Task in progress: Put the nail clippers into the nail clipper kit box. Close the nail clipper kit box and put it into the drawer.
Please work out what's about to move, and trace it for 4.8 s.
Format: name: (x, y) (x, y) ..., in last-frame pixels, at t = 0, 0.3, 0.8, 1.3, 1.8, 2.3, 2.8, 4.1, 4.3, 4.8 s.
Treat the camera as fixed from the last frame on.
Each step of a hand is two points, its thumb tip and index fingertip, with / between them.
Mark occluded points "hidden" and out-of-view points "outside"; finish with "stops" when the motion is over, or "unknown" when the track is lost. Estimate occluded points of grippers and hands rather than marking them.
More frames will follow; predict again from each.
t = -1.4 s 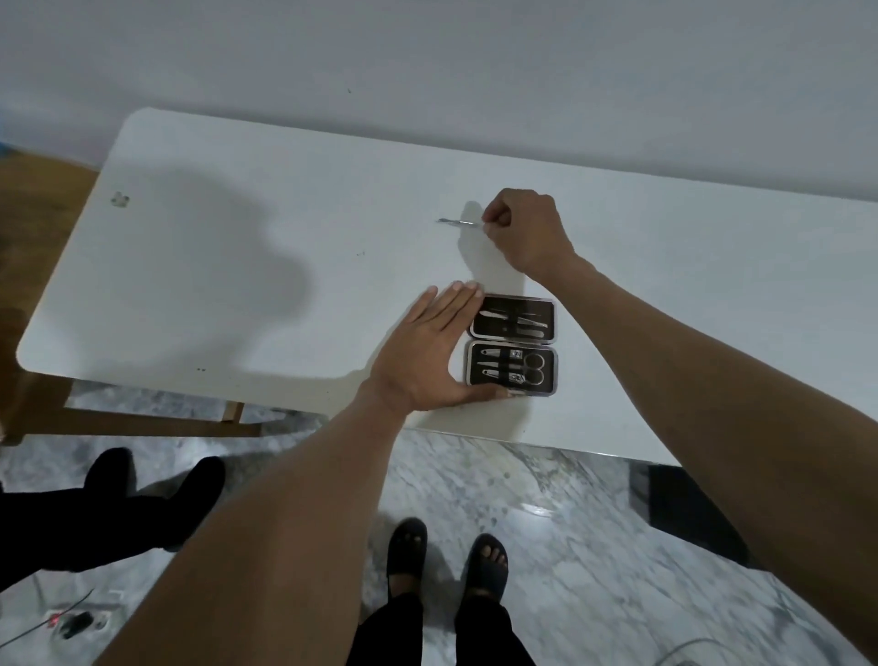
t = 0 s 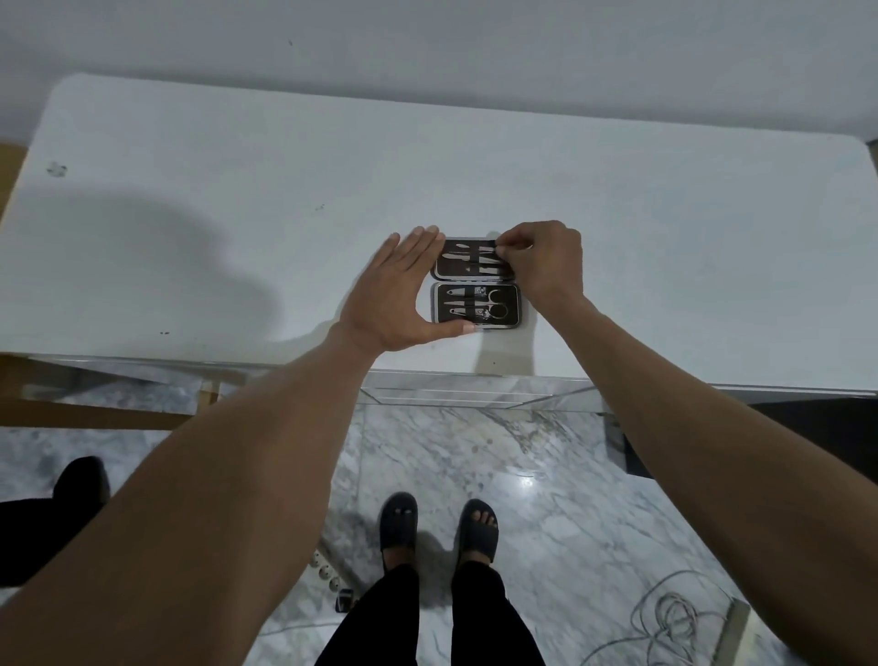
brown checkered nail kit case: (476, 283) (476, 283) (476, 283) (479, 275) (481, 299) (480, 298) (469, 298) (482, 308) stops
white cabinet drawer: (473, 383) (473, 383) (473, 383) (473, 383) (473, 383) (473, 383) (473, 383) (467, 389) (466, 388) (472, 413)
left hand: (471, 321)/(434, 233) (471, 322)/(434, 232) (471, 322)/(434, 232) (470, 315)/(433, 224) (470, 320)/(435, 231) (462, 307)/(435, 240) (455, 310)/(447, 260) (414, 424)/(390, 372) (414, 421)/(392, 372) (414, 494)/(388, 438)
right hand: (505, 247)/(498, 244) (500, 246)/(487, 245) (509, 241)/(498, 239) (527, 229)/(510, 226) (524, 292)/(511, 277) (497, 309)/(508, 271) (486, 312)/(501, 271) (512, 427)/(538, 379) (512, 427)/(536, 384) (514, 499)/(541, 447)

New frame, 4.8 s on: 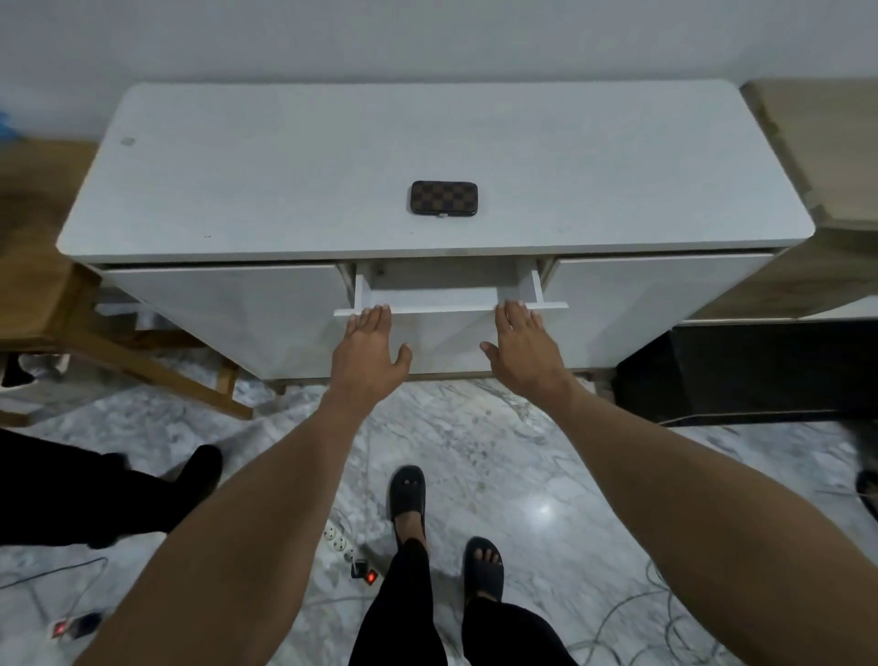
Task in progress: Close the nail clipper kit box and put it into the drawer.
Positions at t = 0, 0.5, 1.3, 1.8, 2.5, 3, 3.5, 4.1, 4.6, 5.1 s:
brown checkered nail kit case: (444, 198) (444, 198) (439, 193) (443, 196) (450, 288) (445, 299) (442, 312) (449, 303) stops
white cabinet drawer: (449, 298) (450, 313) (442, 317) (442, 317) (442, 317) (442, 317) (442, 317) (442, 317) (449, 315) (448, 293)
left hand: (403, 344)/(381, 306) (396, 352)/(379, 319) (394, 220)/(373, 200) (393, 221)/(373, 196) (393, 222)/(371, 197) (387, 222)/(369, 191) (388, 226)/(370, 192) (399, 265)/(378, 238) (410, 362)/(381, 334) (417, 337)/(382, 297)
right hand: (484, 340)/(502, 302) (493, 341)/(502, 310) (432, 210)/(440, 171) (437, 217)/(441, 185) (445, 309)/(445, 267) (439, 318)/(442, 289) (437, 328)/(438, 293) (479, 304)/(492, 277) (498, 368)/(512, 328) (493, 340)/(511, 292)

